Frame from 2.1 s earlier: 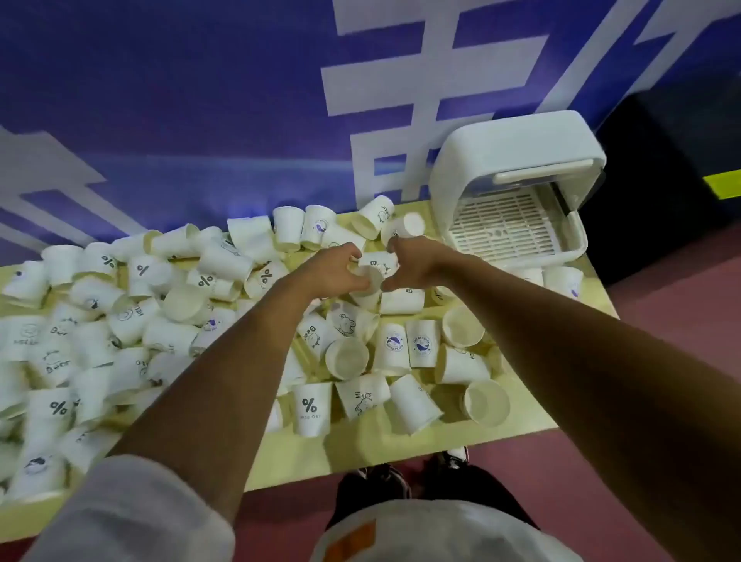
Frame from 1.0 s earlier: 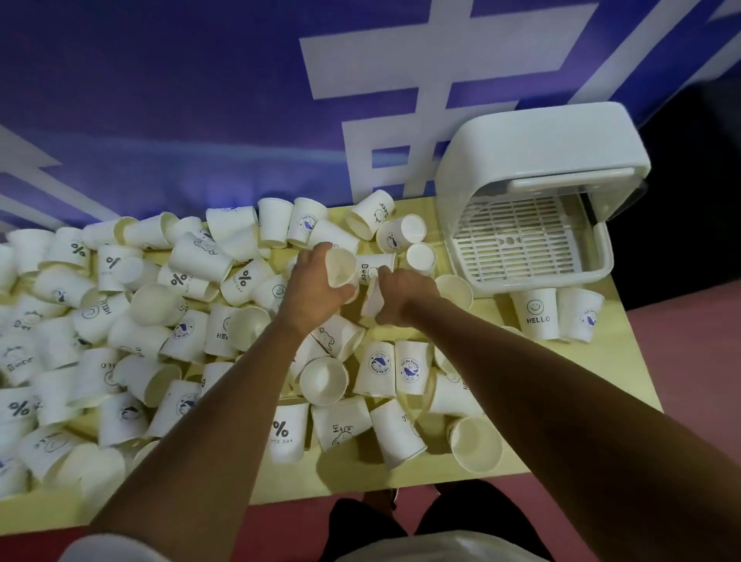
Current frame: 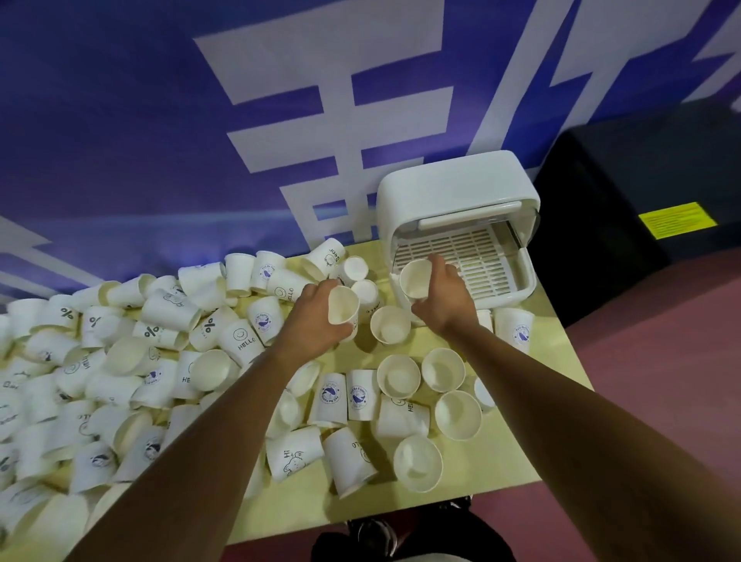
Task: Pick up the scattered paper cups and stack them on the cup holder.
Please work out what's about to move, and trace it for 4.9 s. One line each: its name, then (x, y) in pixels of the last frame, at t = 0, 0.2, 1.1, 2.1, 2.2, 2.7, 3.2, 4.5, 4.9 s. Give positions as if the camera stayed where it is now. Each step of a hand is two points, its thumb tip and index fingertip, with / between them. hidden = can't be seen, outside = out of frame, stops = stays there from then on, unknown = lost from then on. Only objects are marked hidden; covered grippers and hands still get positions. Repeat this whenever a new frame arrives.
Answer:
white paper cup: (343, 307) (338, 315) (351, 288) (427, 274) (426, 272) (429, 279) (433, 285) stops
white paper cup: (416, 279) (418, 274) (430, 290) hidden hidden hidden hidden hidden hidden
white paper cup: (131, 356) (131, 356) (131, 356) (131, 356) (131, 356) (131, 356) (131, 356) (135, 350) (121, 339)
white printed paper cup: (171, 309) (171, 309) (171, 309) (171, 309) (171, 309) (171, 309) (171, 309) (157, 310) (154, 304)
left hand: (351, 325)/(338, 281) (347, 331)/(332, 288) (366, 302)/(339, 262) (366, 335)/(352, 299) (363, 334)/(349, 298) (344, 340)/(328, 304) (235, 360)/(214, 330) (148, 359)/(117, 336) (139, 347)/(103, 325)
right hand: (412, 306)/(429, 263) (412, 302)/(434, 259) (363, 328)/(368, 278) (425, 298)/(449, 258) (427, 297)/(448, 262) (400, 301)/(408, 274) (259, 324)/(264, 286) (160, 330)/(168, 295) (166, 323)/(166, 281)

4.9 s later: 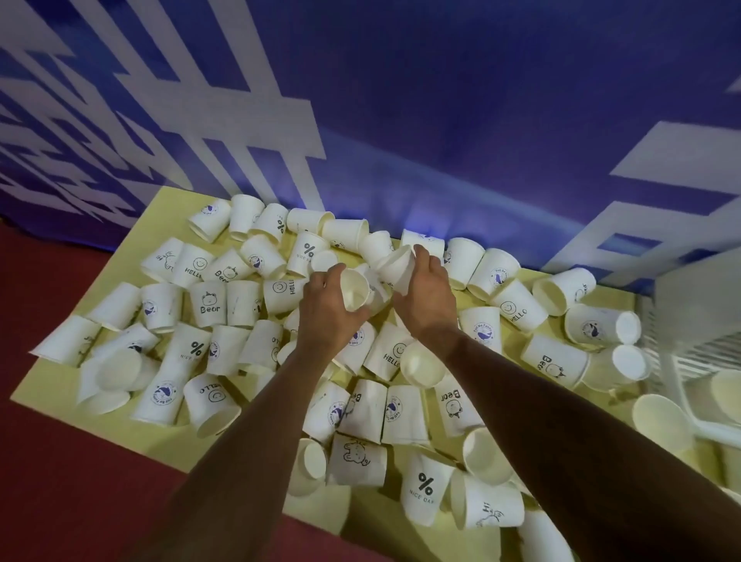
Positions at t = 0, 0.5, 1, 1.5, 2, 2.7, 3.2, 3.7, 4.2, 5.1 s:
white paper cup: (353, 290) (516, 298) (702, 367) (648, 367) (687, 356) outside outside (735, 392) stops
white printed paper cup: (397, 268) (591, 303) outside outside outside hidden hidden hidden hidden hidden
left hand: (369, 307)/(342, 267) (536, 329)/(516, 270) outside/(729, 339) (694, 411)/(669, 333) outside/(721, 325) (704, 432)/(670, 361) (705, 426)/(671, 361) (717, 427)/(669, 356) (485, 360)/(448, 308) (233, 356)/(213, 333)
right hand: (398, 292)/(416, 248) (558, 329)/(621, 272) outside outside (705, 416)/(740, 363) outside outside (718, 416)/outside (517, 353)/(538, 300) (271, 323)/(276, 284)

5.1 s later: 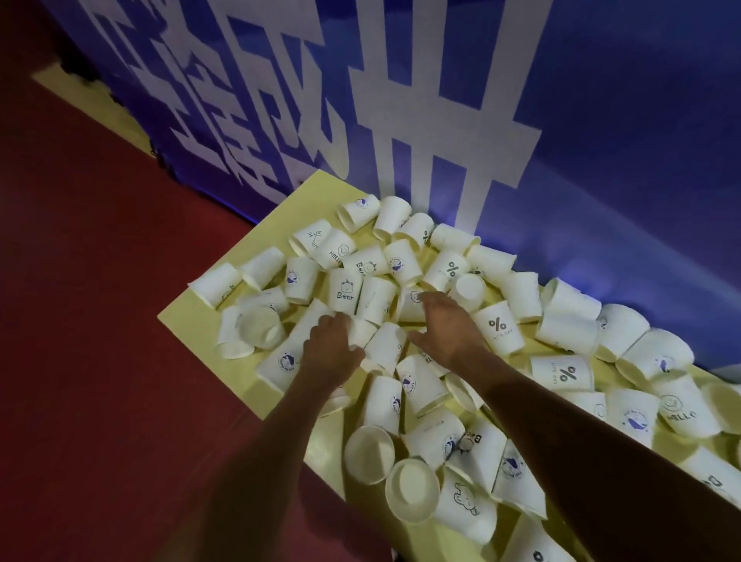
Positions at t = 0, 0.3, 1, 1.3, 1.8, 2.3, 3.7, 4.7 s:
white paper cup: (359, 333) (362, 328) (360, 323) (360, 323) (385, 301) (632, 359) outside outside
paper cup with HELLO smiley: (411, 304) (411, 304) (406, 302) (402, 306) (442, 278) outside hidden hidden
left hand: (363, 350)/(347, 321) (363, 344)/(346, 313) (363, 342)/(343, 311) (362, 339)/(342, 307) (390, 323)/(366, 284) (647, 397)/(615, 328) outside outside
right hand: (409, 331)/(420, 294) (415, 319)/(419, 286) (415, 312)/(419, 284) (410, 317)/(415, 293) (437, 297)/(457, 266) outside outside outside

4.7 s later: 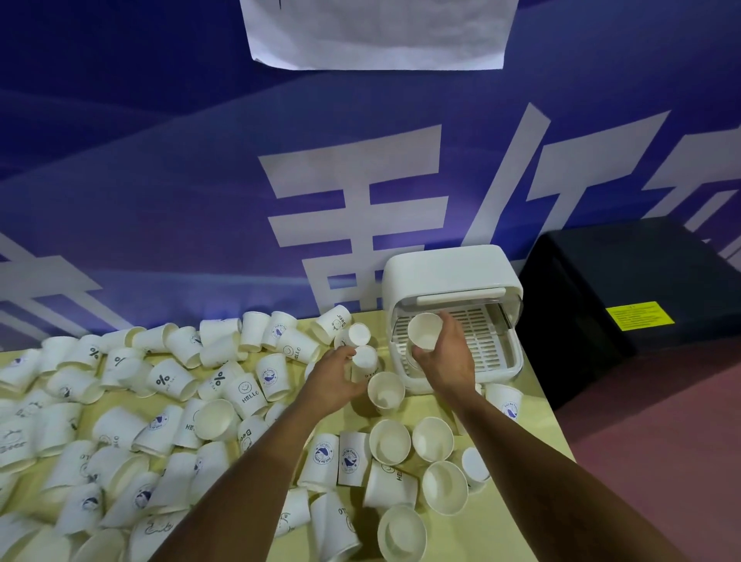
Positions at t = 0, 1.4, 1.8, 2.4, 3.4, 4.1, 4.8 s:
white paper cup: (425, 333) hidden hidden hidden hidden (346, 361) hidden
white paper cup: outside outside outside outside outside (84, 381) (373, 337)
paper cup with percent sign: outside outside outside outside outside (156, 343) (433, 328)
left hand: (370, 385)/(356, 351) (72, 454)/(41, 435) outside outside outside (107, 393)/(79, 362) (383, 353)/(373, 313)
right hand: (408, 346)/(437, 314) (132, 420)/(146, 372) (0, 479)/(17, 427) outside outside/(4, 447) (137, 372)/(158, 339) (423, 354)/(441, 311)

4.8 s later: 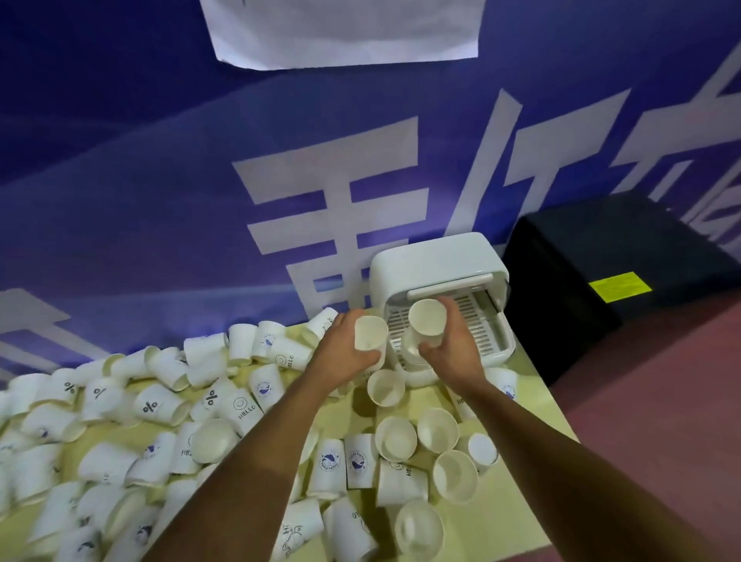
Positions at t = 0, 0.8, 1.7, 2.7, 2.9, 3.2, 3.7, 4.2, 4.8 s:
white paper cup: (370, 337) (360, 330) (417, 323) (421, 341) stops
left hand: (381, 352)/(366, 312) (375, 341)/(355, 307) (358, 370)/(340, 343) (142, 432)/(115, 413) (29, 487)/(1, 470) outside outside outside outside
right hand: (421, 348)/(435, 303) (378, 362)/(389, 323) (407, 342)/(432, 313) (193, 402)/(205, 356) (96, 444)/(108, 394) outside outside outside outside

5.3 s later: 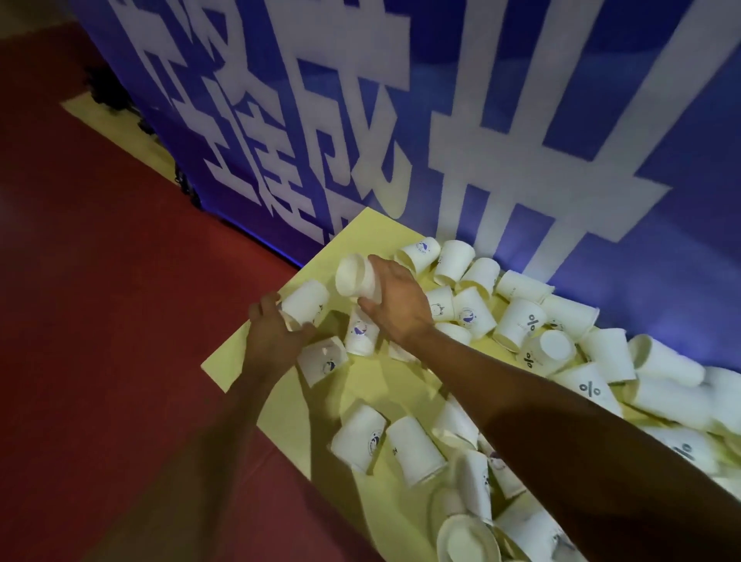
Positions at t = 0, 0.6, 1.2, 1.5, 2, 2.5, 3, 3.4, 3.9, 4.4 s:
white paper cup: (303, 304) (683, 390) outside outside outside outside outside outside outside hidden
white paper cup: (358, 278) outside outside outside outside hidden hidden hidden hidden hidden
left hand: (310, 329)/(278, 299) (683, 414)/(646, 348) outside outside outside outside outside outside outside (523, 500)/(492, 452)
right hand: (361, 298)/(372, 256) outside unknown

